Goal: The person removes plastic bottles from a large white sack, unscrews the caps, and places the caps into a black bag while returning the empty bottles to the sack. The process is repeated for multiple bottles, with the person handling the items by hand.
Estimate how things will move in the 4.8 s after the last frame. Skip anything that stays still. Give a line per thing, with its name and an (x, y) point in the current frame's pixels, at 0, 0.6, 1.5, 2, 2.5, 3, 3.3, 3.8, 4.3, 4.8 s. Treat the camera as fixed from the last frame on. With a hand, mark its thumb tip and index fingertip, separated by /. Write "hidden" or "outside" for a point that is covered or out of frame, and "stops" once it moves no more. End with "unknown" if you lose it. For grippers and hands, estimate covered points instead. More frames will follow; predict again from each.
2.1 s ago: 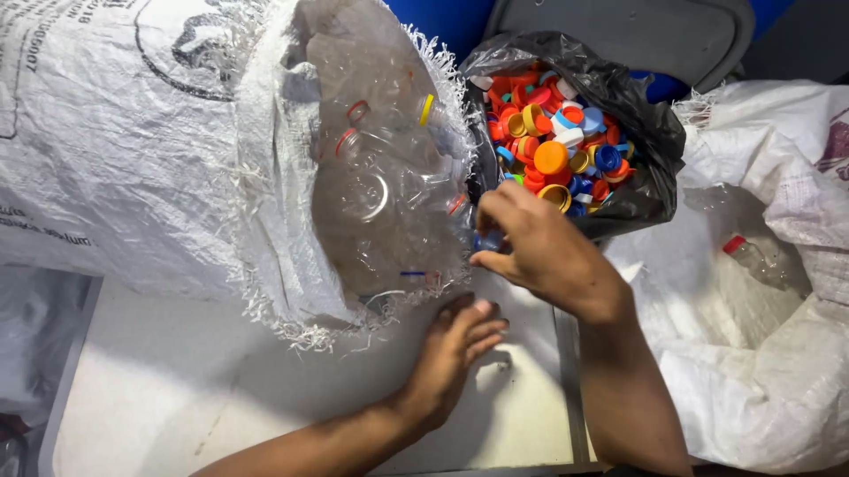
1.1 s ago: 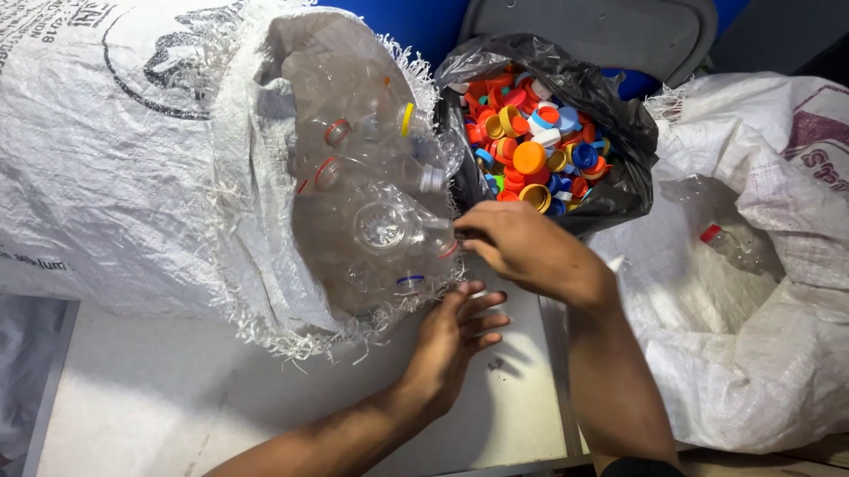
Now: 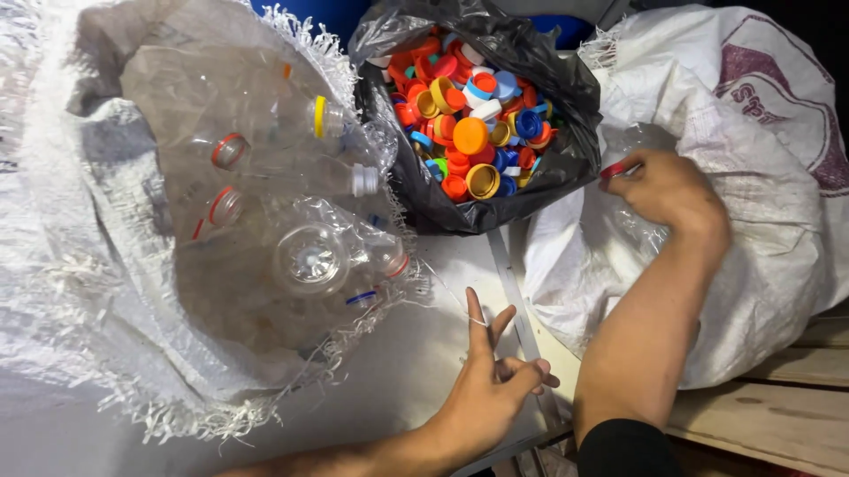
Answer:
crushed clear bottle with red neck ring: (638, 219) (623, 161) (544, 234) (530, 262) (544, 279) (507, 275) (527, 276) (494, 126) (244, 71) (219, 61)
red bottle cap: (614, 171) (680, 170) (643, 244) (625, 265) (573, 217) (532, 179) stops
left hand: (538, 365)/(454, 296) (457, 352)/(476, 314) (467, 265)/(440, 224) (537, 344)/(500, 252) (526, 332)/(546, 306) (482, 312)/(509, 298) (483, 289)/(510, 288) (418, 254)/(355, 48) outside (308, 134)/(298, 45)
right hand: (605, 187)/(619, 171) (635, 171)/(684, 137) (613, 249)/(641, 208) (598, 219)/(620, 233) (569, 190)/(574, 189) (559, 167)/(551, 108) (584, 223)/(547, 205) (631, 135)/(619, 107) (279, 86)/(287, 53) (279, 101)/(279, 78)

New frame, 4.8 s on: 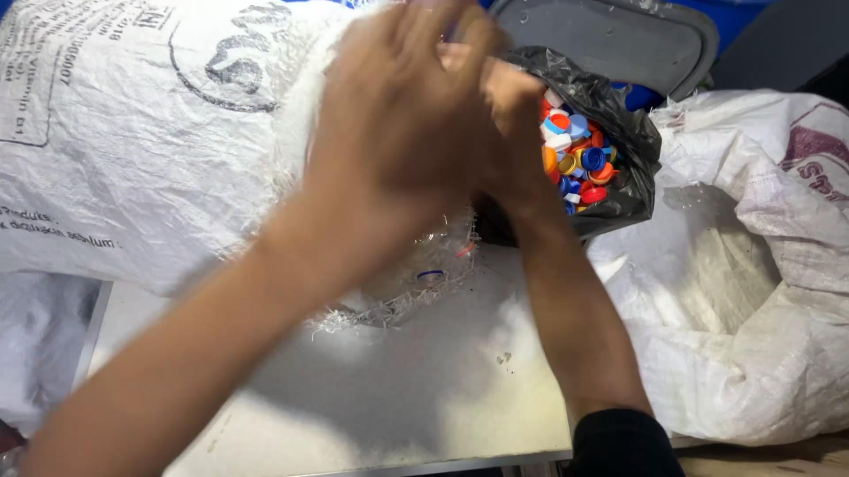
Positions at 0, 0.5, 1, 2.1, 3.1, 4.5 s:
crushed clear bottle with red neck ring: (388, 61) (371, 55) stops
large dented clear bottle: hidden hidden hidden (714, 240) (554, 310) (580, 263)
left hand: (474, 102)/(495, 41) (591, 378)/(589, 373) (575, 341)/(575, 346) (580, 330)/(572, 285) (506, 267)/(521, 283) (527, 290)/(545, 275)
right hand: (432, 91)/(438, 75) (732, 238)/(725, 248) (705, 197)/(742, 191) (722, 261)/(729, 223) (636, 371)/(623, 284) (628, 166)/(637, 191)

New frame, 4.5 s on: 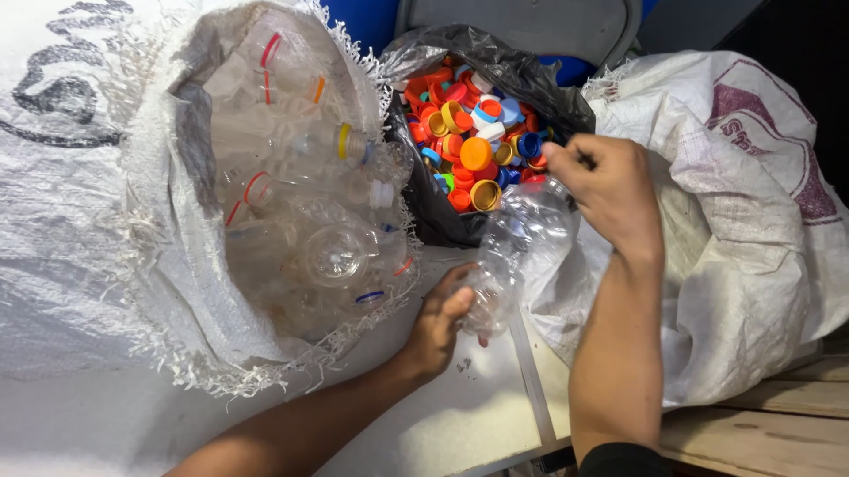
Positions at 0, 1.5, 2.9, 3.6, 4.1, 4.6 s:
large dented clear bottle: (515, 254) (495, 253) (495, 252) (499, 254) (514, 227) (454, 112)
white cap with blue label: hidden (567, 175) (570, 169) (512, 131) stops
left hand: (466, 292)/(484, 270) (443, 258)/(504, 297) (444, 258)/(504, 298) (444, 258)/(507, 300) (423, 244)/(513, 291) (426, 238)/(501, 278)
right hand: (547, 148)/(559, 172) (557, 176)/(548, 171) (578, 186)/(571, 159) (569, 143)/(553, 120) (598, 187)/(592, 164) (523, 184)/(545, 173)

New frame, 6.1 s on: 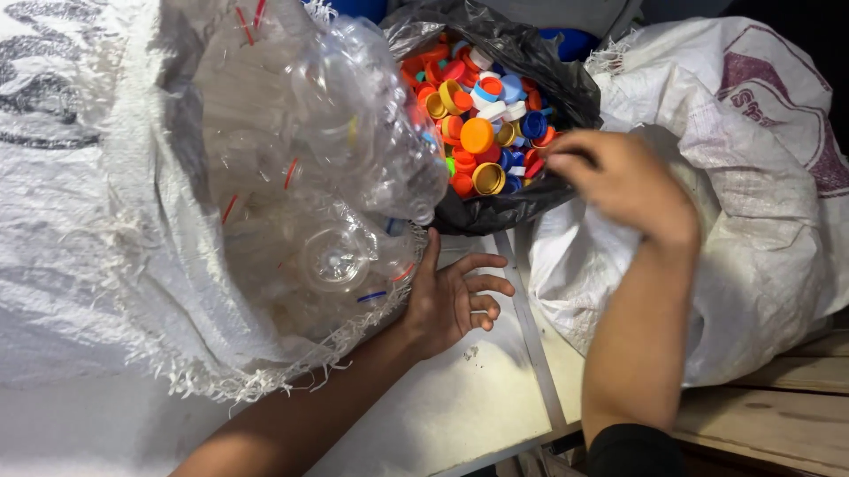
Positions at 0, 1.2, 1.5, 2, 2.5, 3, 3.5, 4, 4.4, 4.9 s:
large dented clear bottle: (371, 126) (397, 155) (515, 203) (511, 225) (510, 258) (508, 257) (508, 249) (499, 254) stops
plain white cap: (491, 111) (491, 111) (491, 111) (491, 111) (491, 111) (481, 95) (641, 150) (605, 192) (602, 200) (602, 204)
left hand: (428, 228)/(505, 264) (429, 231)/(501, 264) (432, 231)/(500, 266) (426, 235)/(484, 247) (454, 246)/(499, 248) (455, 251)/(496, 250) (435, 241)/(491, 246) (429, 232)/(483, 245) stops
right hand: (554, 160)/(548, 150) (400, 190)/(399, 25) (504, 250)/(525, 142) (475, 296)/(444, 277) (500, 128)/(497, 90) (474, 123)/(477, 79) (657, 137)/(648, 126) (623, 213)/(606, 177) (606, 221)/(588, 182) (584, 190)/(589, 189)

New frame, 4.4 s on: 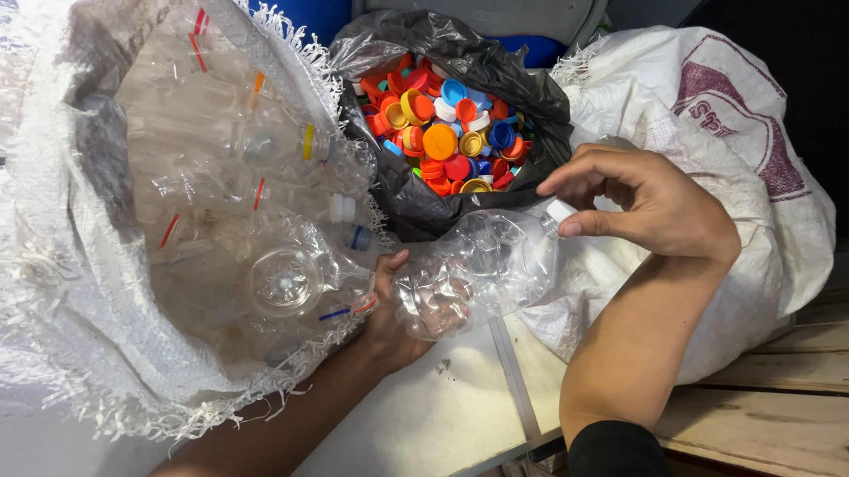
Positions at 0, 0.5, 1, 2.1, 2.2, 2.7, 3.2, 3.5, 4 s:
large dented clear bottle: (475, 272) (473, 271) (475, 267) (520, 286) (510, 279) (482, 267) (470, 261) (471, 265) (475, 274)
white cap with blue label: (478, 122) (478, 122) (478, 122) (478, 122) (478, 122) (486, 121) (512, 173) (497, 188) (498, 198)
plain white cap: (561, 213) (564, 216) (558, 206) (552, 152) (526, 138) (461, 173) stops
left hand: (400, 252)/(456, 265) (397, 253)/(455, 263) (398, 252)/(456, 263) (497, 343)/(496, 302) (491, 339)/(479, 294) (476, 315)/(466, 282) (464, 308)/(456, 278) (464, 311)/(459, 279) (469, 321)/(463, 288)
right hand: (564, 235)/(544, 197) (544, 204)/(550, 202) (566, 238)/(542, 185) (544, 165)/(543, 143) (523, 159)/(527, 111) (480, 127)/(493, 109) (516, 191)/(506, 151) (506, 201)/(483, 166) (514, 202)/(481, 178)

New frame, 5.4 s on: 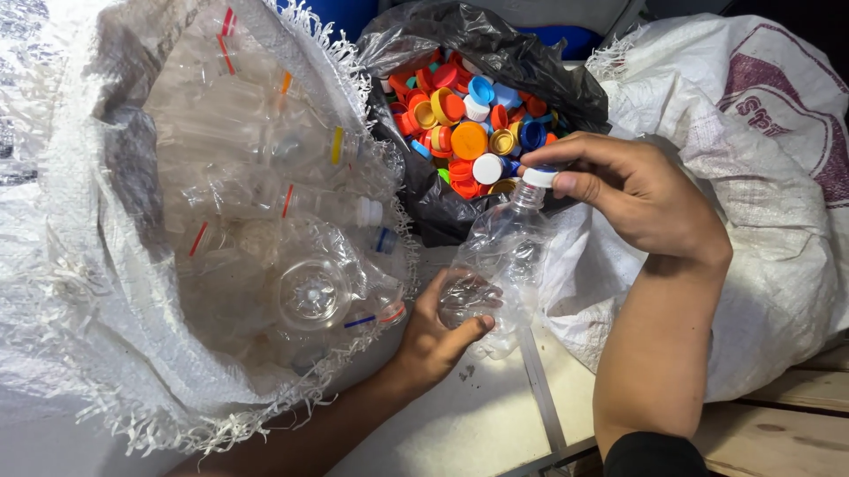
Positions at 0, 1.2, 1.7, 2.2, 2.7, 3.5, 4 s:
large dented clear bottle: (500, 262) (504, 270) (504, 270) (507, 272) (507, 271) (513, 286) (520, 303)
white cap with blue label: (540, 175) (541, 191) (537, 189) (543, 194) (542, 193) hidden hidden
left hand: (488, 321)/(479, 283) (493, 326)/(482, 288) (493, 324)/(483, 288) (495, 328)/(486, 290) (494, 327)/(485, 289) (494, 331)/(489, 292) (473, 322)/(495, 297)
right hand: (555, 183)/(532, 159) (559, 205)/(564, 190) (522, 204)/(549, 184) (547, 197)/(564, 189) (556, 205)/(541, 152) (529, 206)/(523, 176) (529, 205)/(522, 190)

